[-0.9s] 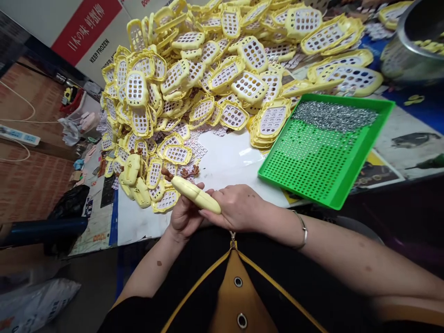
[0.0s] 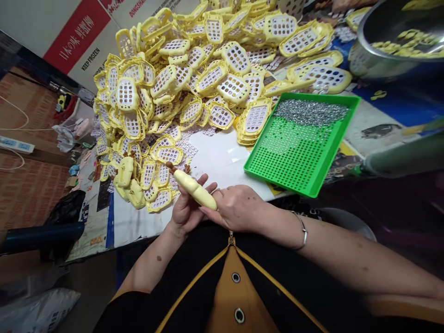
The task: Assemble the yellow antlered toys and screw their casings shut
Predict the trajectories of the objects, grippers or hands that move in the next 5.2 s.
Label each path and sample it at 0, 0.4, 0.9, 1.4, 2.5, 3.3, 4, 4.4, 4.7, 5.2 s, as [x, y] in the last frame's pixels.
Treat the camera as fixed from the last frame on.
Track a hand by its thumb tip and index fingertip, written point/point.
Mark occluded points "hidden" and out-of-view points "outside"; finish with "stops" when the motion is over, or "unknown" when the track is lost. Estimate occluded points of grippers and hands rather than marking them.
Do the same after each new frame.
yellow antlered toy: [195, 190] [224, 177] [252, 169] [251, 170] [256, 178] [253, 174] [251, 174] [252, 174] [252, 175] [255, 178]
grey electric screwdriver: [406, 157] [406, 157] outside outside outside outside outside outside outside outside
left hand: [182, 185]/[199, 179] [221, 173]/[227, 166] [257, 163]/[259, 161] [257, 165]/[263, 162] [273, 171]/[269, 163] [267, 163]/[259, 158] [265, 164]/[259, 158] [265, 164]/[260, 158] [267, 165]/[262, 159] [272, 171]/[267, 168]

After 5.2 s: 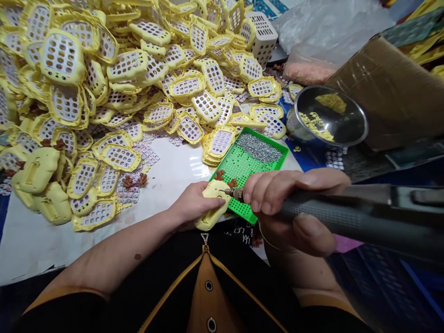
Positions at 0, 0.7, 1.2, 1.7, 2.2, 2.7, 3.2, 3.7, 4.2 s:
yellow antlered toy: [213, 204] [212, 205] [220, 201] [207, 183] stops
grey electric screwdriver: [354, 213] [336, 207] [336, 270] [359, 190] [329, 174] [349, 240] [347, 222] [340, 220] [337, 238]
left hand: [228, 202]/[224, 196] [229, 201]/[223, 198] [231, 204]/[228, 198] [213, 174]/[210, 165] [213, 175]/[210, 163] [212, 171]/[211, 166] [215, 174]/[211, 167] [216, 174]/[213, 169] [218, 174]/[215, 170]
right hand: [298, 222]/[310, 189] [248, 214]/[255, 204] [271, 252]/[268, 227] [272, 186]/[282, 167] [255, 175]/[263, 159] [293, 239]/[298, 208] [291, 231]/[294, 205] [271, 227]/[275, 209] [250, 230]/[253, 218]

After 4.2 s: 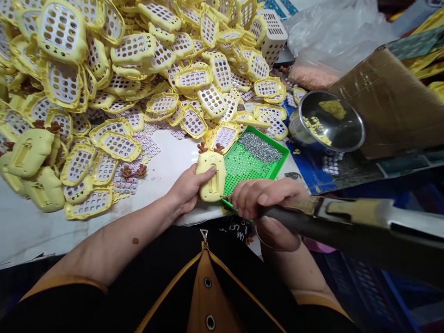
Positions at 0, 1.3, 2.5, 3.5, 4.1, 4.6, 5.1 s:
yellow antlered toy: [211, 176] [206, 172] [204, 163] [205, 163] [207, 167] [207, 167] [171, 167]
grey electric screwdriver: [350, 231] [342, 242] [330, 170] [354, 196] [333, 244] [330, 243] [373, 283]
left hand: [222, 169]/[218, 165] [212, 164]/[210, 160] [200, 153]/[204, 150] [211, 160]/[206, 150] [213, 163]/[206, 156] [213, 164]/[207, 159] [165, 156]/[180, 155]
right hand: [257, 223]/[262, 211] [254, 228]/[260, 213] [258, 170]/[264, 156] [275, 184]/[287, 168] [250, 227]/[260, 205] [227, 222]/[238, 214] unknown

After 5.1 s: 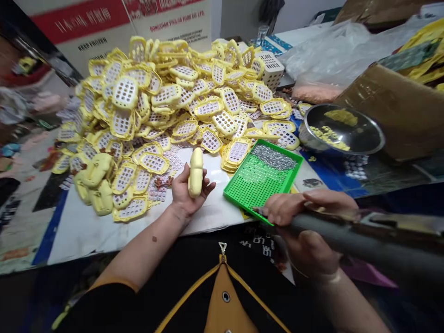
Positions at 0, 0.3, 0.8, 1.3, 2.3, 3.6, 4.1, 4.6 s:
yellow antlered toy: [196, 173] [181, 192] [175, 232] [160, 237] hidden hidden hidden hidden
yellow antlered toy: [97, 169] [97, 169] [97, 169] [97, 169] [90, 163] [151, 223] [164, 213] [160, 207]
yellow perforated front casing: hidden hidden hidden hidden hidden [183, 218] [186, 211] [192, 201]
left hand: [191, 164]/[203, 163] [176, 179]/[189, 179] [167, 240]/[175, 214] [149, 250]/[157, 226] [97, 166]/[77, 156] [135, 225]/[161, 224] [142, 202]/[173, 205] [146, 197]/[169, 196]

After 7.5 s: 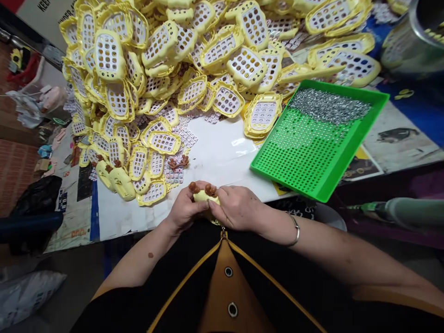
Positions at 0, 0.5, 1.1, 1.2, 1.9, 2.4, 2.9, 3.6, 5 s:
yellow antlered toy: [207, 199] [216, 193] [226, 185] [224, 189] [215, 192] [213, 190] [211, 193] [198, 173] [200, 187]
left hand: [211, 203]/[212, 191] [209, 202]/[211, 189] [218, 192]/[226, 183] [218, 194]/[223, 182] [209, 196]/[212, 186] [206, 196]/[211, 187] [203, 196]/[213, 188] [195, 179]/[201, 170] [207, 196]/[199, 171]
right hand: [207, 205]/[213, 201] [218, 199]/[212, 190] [224, 187]/[227, 185] [227, 188]/[230, 184] [220, 194]/[219, 186] [218, 195]/[215, 186] [211, 194]/[211, 189] [221, 189]/[218, 179] [198, 203]/[212, 193]

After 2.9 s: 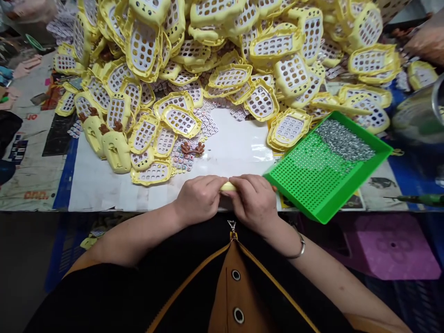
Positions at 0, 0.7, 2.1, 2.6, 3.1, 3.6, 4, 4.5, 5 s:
yellow antlered toy: [228, 187] [222, 163] [221, 179] [219, 176] [253, 185] [301, 177] [296, 177] [294, 189] [295, 187]
grey electric screwdriver: [430, 200] [430, 200] [430, 200] [430, 200] outside outside outside outside hidden
left hand: [218, 189]/[230, 183] [220, 169]/[225, 161] [237, 190]/[223, 161] [229, 171]/[221, 157] [261, 175]/[257, 167] [319, 175]/[307, 167] [314, 171]/[303, 165] [319, 186]/[301, 175] [322, 184]/[306, 172]
right hand: [228, 189]/[228, 183] [254, 186]/[254, 175] [214, 194]/[225, 187] [212, 200]/[229, 199] unknown

